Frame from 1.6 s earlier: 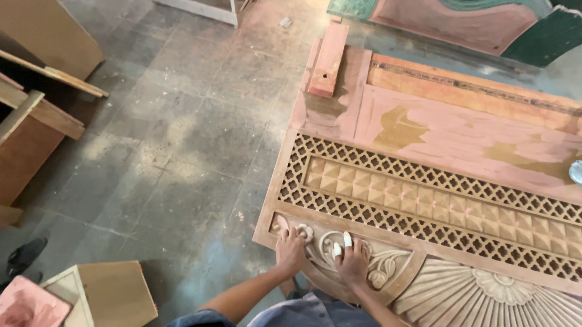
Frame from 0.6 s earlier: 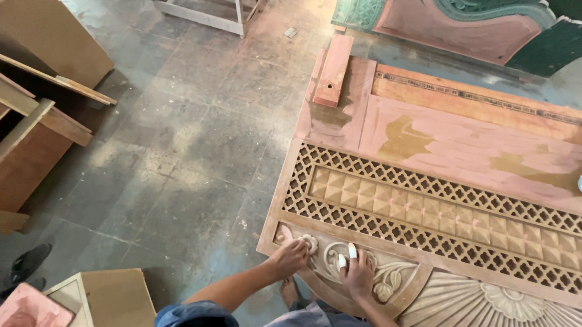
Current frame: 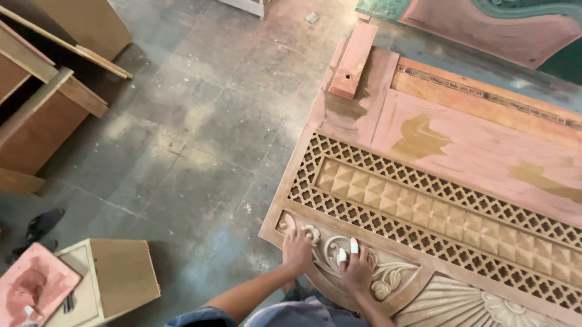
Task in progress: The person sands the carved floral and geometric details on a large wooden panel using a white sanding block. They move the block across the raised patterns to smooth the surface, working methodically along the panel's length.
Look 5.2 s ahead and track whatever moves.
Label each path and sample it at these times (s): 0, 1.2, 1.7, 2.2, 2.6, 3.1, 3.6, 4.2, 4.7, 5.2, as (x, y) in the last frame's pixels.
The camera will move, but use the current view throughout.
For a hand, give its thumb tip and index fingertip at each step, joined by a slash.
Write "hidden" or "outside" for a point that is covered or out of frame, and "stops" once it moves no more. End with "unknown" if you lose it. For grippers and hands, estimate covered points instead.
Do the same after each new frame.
small folded gray sandpaper: hidden hidden hidden (309, 222) (306, 225) (325, 247) (305, 224) (315, 235) (303, 226) (304, 233)
left hand: (309, 250)/(308, 244) (307, 252)/(308, 245) (301, 227)/(300, 224) (302, 231)/(312, 227) (303, 237)/(309, 224) (330, 251)/(320, 257) (303, 234)/(309, 217) (314, 237)/(317, 229) (300, 236)/(309, 226) (308, 245)/(309, 227)
right hand: (343, 257)/(355, 241) (340, 256)/(353, 239) (343, 252)/(357, 237) (346, 247)/(360, 232) (346, 246)/(360, 233) (345, 244)/(359, 232) stops

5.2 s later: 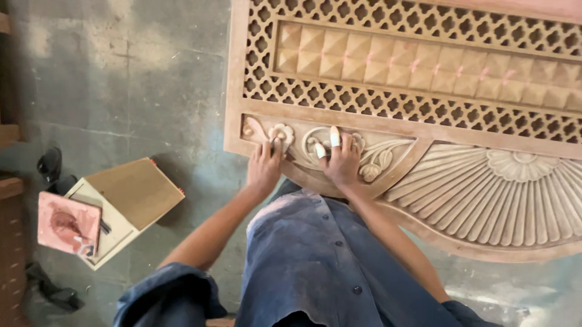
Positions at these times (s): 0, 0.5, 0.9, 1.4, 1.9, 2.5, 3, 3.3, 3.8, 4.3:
small folded gray sandpaper: (273, 147) hidden hidden hidden (286, 156) (300, 154) (297, 145) (308, 136) (305, 147) (319, 135)
left hand: (281, 160)/(277, 139) (253, 136)/(268, 142) (264, 172)/(266, 152) (274, 152)/(278, 145) (289, 158)/(290, 162) (291, 162)/(294, 157) (275, 142)/(278, 146) (269, 140)/(273, 146) (269, 137)/(274, 139) (271, 138)/(275, 141)
right hand: (318, 148)/(334, 128) (319, 163)/(330, 134) (317, 157)/(326, 136) (313, 154)/(333, 138) (316, 158)/(328, 149) (294, 155)/(301, 151) (294, 156)/(297, 152) (306, 146)/(305, 137) (303, 159)/(304, 150) (317, 144)/(325, 140)

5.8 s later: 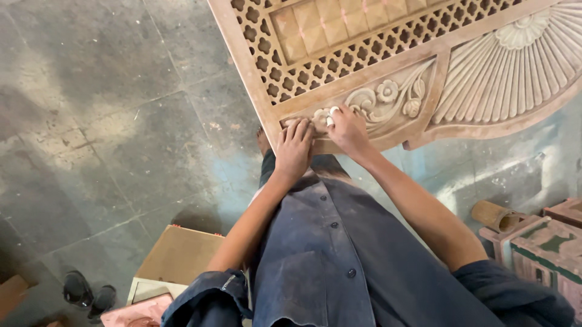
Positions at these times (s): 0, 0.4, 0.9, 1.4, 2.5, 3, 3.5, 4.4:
small folded gray sandpaper: (329, 118) (329, 119) (318, 110) (320, 108) (308, 122) (318, 131) (317, 117) (317, 132)
left hand: (312, 141)/(310, 124) (312, 143)/(311, 124) (313, 143)/(311, 127) (312, 141)/(307, 121) (281, 149)/(271, 136) (281, 149)/(271, 137) stops
right hand: (329, 122)/(331, 116) (330, 125)/(332, 121) (319, 119)/(321, 113) (323, 114)/(325, 109) (314, 123)/(313, 117) (323, 132)/(316, 130) (326, 129)/(311, 118) (331, 141)/(322, 133)

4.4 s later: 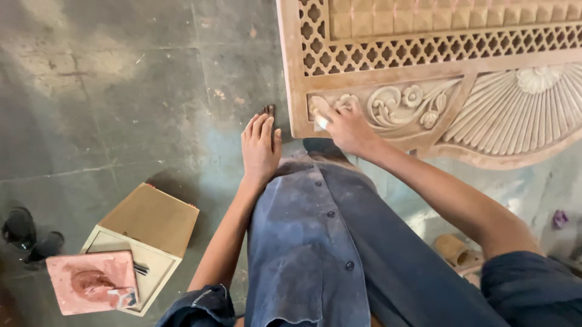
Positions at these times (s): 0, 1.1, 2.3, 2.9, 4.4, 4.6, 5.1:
small folded gray sandpaper: (318, 116) (307, 95) (313, 99) (299, 103) (344, 106) (338, 106) (337, 104)
left hand: (278, 129)/(270, 115) (273, 134)/(264, 128) (276, 138)/(264, 131) (273, 139)/(262, 130) (319, 124)/(318, 111) (314, 127)/(310, 115) (305, 125)/(300, 115)
right hand: (330, 128)/(323, 119) (322, 103)/(311, 99) (316, 101)/(305, 98) (306, 109)/(298, 105) (354, 117)/(345, 105) (345, 114)/(334, 104) (341, 114)/(337, 108)

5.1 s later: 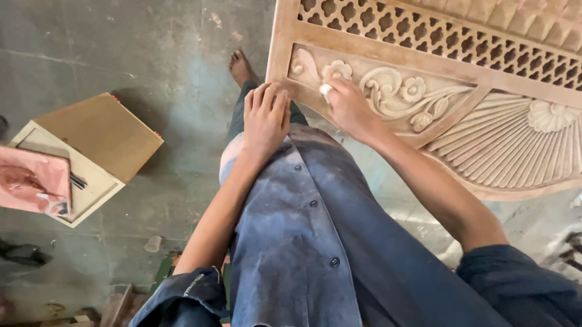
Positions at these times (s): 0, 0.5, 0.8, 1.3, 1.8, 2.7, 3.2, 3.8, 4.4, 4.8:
small folded gray sandpaper: (326, 91) (360, 93) (381, 95) (415, 97) (401, 101) (378, 107) (409, 75) hidden hidden hidden
left hand: (287, 103)/(284, 91) (309, 112)/(310, 92) (321, 116)/(325, 97) (353, 122)/(357, 78) (345, 121)/(359, 88) (385, 111)/(372, 114) (413, 77)/(409, 64) (410, 85)/(402, 78) (418, 92)/(410, 92) (422, 87)/(414, 86)
right hand: (327, 103)/(324, 96) (369, 100)/(368, 96) (353, 98)/(349, 92) (393, 114)/(387, 96) (420, 111)/(421, 115) (384, 114)/(388, 100) (434, 105)/(452, 102) (435, 105)/(452, 103) (428, 105)/(450, 104) (426, 105)/(449, 104)

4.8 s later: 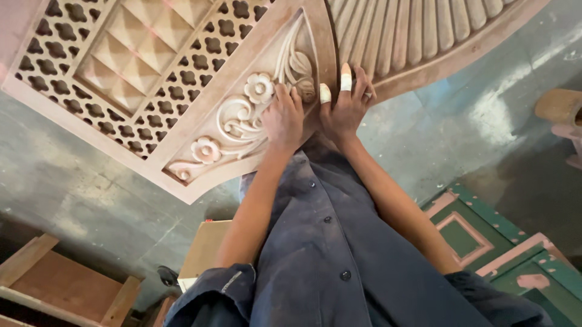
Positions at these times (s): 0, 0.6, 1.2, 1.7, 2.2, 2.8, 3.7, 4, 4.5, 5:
small folded gray sandpaper: hidden hidden hidden hidden (258, 42) (262, 36) (256, 31) (253, 22) (298, 88) (299, 94)
left hand: (294, 89)/(287, 95) (294, 87)/(295, 82) (306, 91)/(301, 83) (299, 87)/(291, 82) (262, 46)/(244, 1) (265, 43)/(251, 16) (257, 36)/(254, 10) (257, 28)/(258, 10) (301, 93)/(294, 83) (301, 102)/(292, 102)
right hand: (324, 90)/(348, 67) (323, 91)/(346, 67) (329, 90)/(342, 70) (325, 90)/(339, 70) (325, 91)/(343, 71) (321, 97)/(339, 76) (320, 97)/(339, 76) (321, 98)/(340, 75) (323, 92)/(341, 71) (324, 90)/(344, 70)

